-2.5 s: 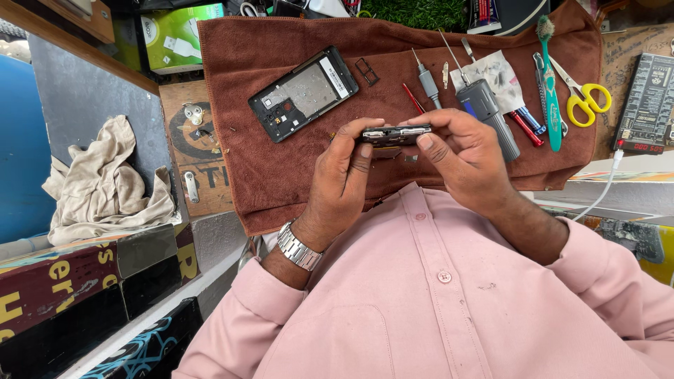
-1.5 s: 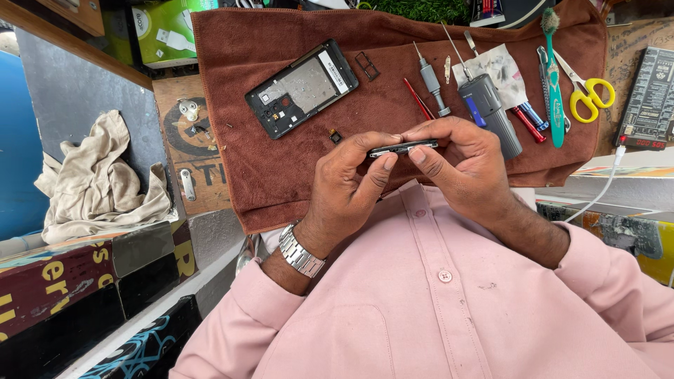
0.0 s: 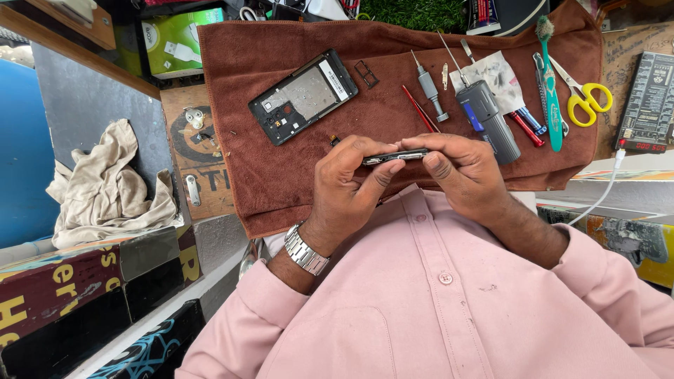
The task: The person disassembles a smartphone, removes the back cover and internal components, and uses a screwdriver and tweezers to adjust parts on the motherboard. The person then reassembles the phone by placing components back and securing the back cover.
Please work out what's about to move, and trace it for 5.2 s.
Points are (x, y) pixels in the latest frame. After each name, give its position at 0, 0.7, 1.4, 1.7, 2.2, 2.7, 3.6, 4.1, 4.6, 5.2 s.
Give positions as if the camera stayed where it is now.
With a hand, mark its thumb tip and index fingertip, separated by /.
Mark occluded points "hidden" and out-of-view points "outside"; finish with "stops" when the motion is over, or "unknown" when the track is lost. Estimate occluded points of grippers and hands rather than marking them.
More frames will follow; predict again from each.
opened black smartphone with exposed battery: (396, 157) (391, 157) (413, 168) (413, 170) (406, 164) (409, 166) (414, 162) (405, 159) (413, 163) (415, 168)
left hand: (402, 166)/(394, 153) (398, 163)/(387, 153) (396, 167)/(390, 142) (405, 171)/(401, 151) (398, 164)/(394, 153) (399, 166)/(401, 154) (409, 171)/(399, 148) (404, 161)/(385, 141) (400, 155)/(380, 135) (403, 163)/(386, 141)
right hand: (425, 160)/(407, 146) (427, 157)/(404, 143) (416, 169)/(416, 158) (414, 174)/(413, 161) (414, 173)/(417, 153) (415, 173)/(423, 161) (421, 169)/(422, 155) (423, 164)/(410, 143) (429, 167)/(433, 138) (423, 165)/(434, 146)

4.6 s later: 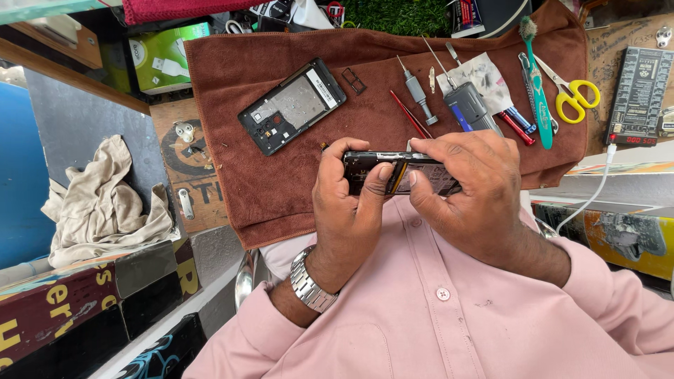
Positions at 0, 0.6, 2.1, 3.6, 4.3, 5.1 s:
opened black smartphone with exposed battery: (400, 173) (403, 178) (402, 174) (345, 148) (344, 208) (358, 205)
small thin metal pry blade: hidden hidden hidden hidden (404, 165) (388, 166)
left hand: (387, 166)/(366, 146) (391, 174)/(373, 151) (385, 179)/(357, 144) (303, 136)/(302, 125) (317, 156)/(340, 143) (340, 163)/(349, 153)
right hand: (417, 177)/(419, 147) (411, 174)/(421, 155) (417, 167)/(420, 149) (448, 133)/(444, 122) (409, 174)/(414, 167) (401, 171)/(393, 152)

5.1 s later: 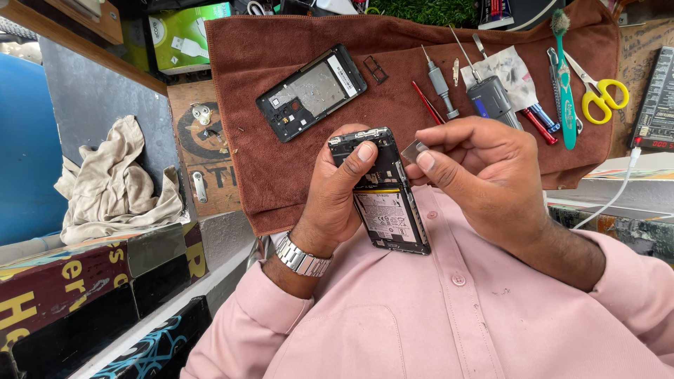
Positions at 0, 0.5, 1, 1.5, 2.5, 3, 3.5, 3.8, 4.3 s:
opened black smartphone with exposed battery: (380, 191) (382, 192) (384, 194) (389, 197) (401, 186) (401, 189) stops
small thin metal pry blade: (414, 152) (414, 158) (418, 161) (418, 161) (440, 143) (442, 142) (443, 144) (439, 144) (435, 151)
left hand: (366, 147)/(374, 137) (371, 151)/(377, 140) (379, 157)/(381, 147) (378, 157)/(380, 141) (406, 168)/(382, 119) (404, 184)/(387, 120) (412, 186)/(395, 119) (411, 185)/(395, 117) (432, 183)/(397, 117)
right hand: (428, 158)/(420, 137) (428, 162)/(421, 145) (431, 168)/(425, 153) (432, 164)/(422, 147) (455, 142)/(449, 133) (453, 142)/(452, 132) (458, 142)/(447, 134) stops

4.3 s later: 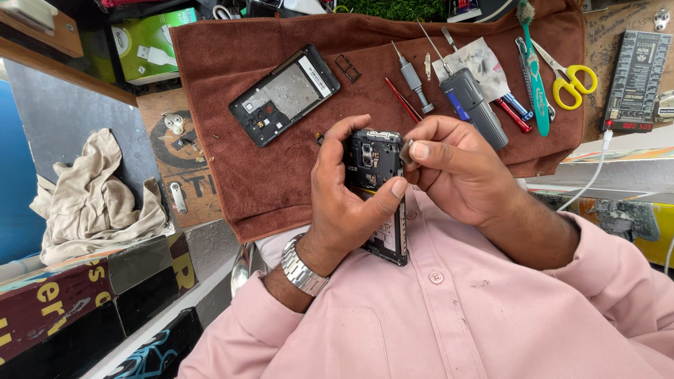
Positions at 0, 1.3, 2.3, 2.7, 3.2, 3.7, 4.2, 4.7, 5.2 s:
opened black smartphone with exposed battery: (377, 195) (362, 142) (362, 143) (365, 150) (362, 153) (344, 149) (357, 151) (363, 152) (371, 154)
small thin metal pry blade: (406, 151) (390, 119) (377, 135) (378, 139) (379, 144) (402, 136) (395, 155) (399, 152) (403, 149)
left hand: (404, 183)/(364, 119) (342, 141)/(328, 107) (333, 142)/(322, 103) (327, 137)/(327, 113) (329, 145)/(326, 110) (382, 169)/(320, 115) (397, 164)/(332, 135) (402, 164)/(337, 140) (403, 168)/(345, 141)
right hand: (424, 143)/(417, 138) (404, 161)/(394, 115) (404, 174)/(377, 140) (396, 184)/(379, 144) (398, 186)/(380, 147) (410, 155)/(400, 139) (408, 162)/(410, 152) (407, 169)/(408, 165) (409, 156)/(410, 147)

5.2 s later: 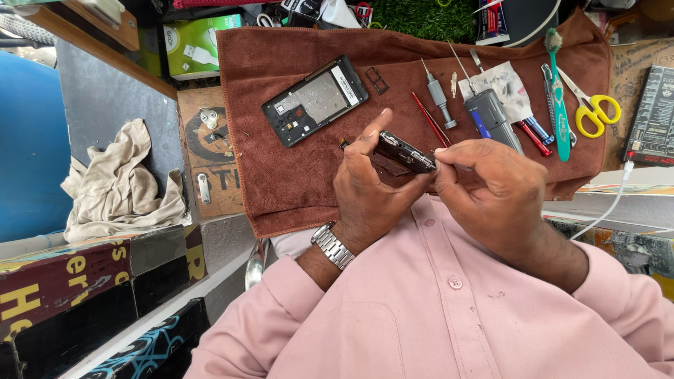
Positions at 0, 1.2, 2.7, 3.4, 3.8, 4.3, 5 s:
small thin metal pry blade: (438, 153) (426, 146) (402, 131) hidden hidden (420, 141) (420, 143)
right hand: (443, 161)/(446, 152) (436, 153)/(433, 141) (416, 128)/(409, 118) (435, 145)/(433, 134) (434, 148)/(431, 137) (425, 143)/(421, 133) (428, 142)/(422, 136)

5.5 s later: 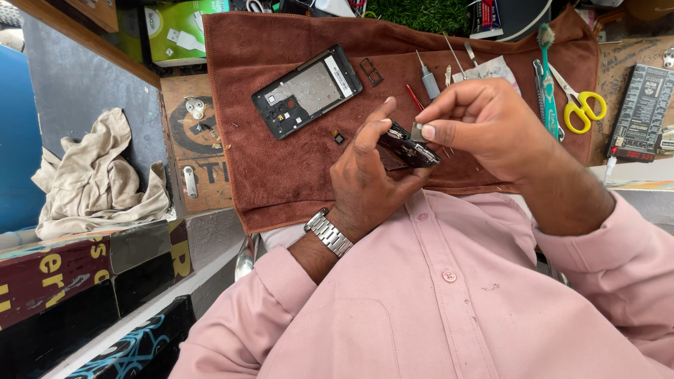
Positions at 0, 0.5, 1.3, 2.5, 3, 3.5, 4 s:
small thin metal pry blade: (418, 132) (430, 140) (424, 143) (443, 146) (439, 148) (436, 143) (431, 151)
left hand: (430, 159)/(387, 123) (434, 156)/(389, 122) (427, 156)/(387, 123) (430, 167)/(419, 130) (423, 165)/(402, 137) (426, 163)/(412, 128) (427, 163)/(412, 131)
right hand: (431, 131)/(425, 122) (442, 147)/(442, 138) (438, 142)/(430, 134) (456, 146)/(448, 134) (449, 156)/(449, 140) (445, 155)/(448, 135) (443, 155)/(440, 140)

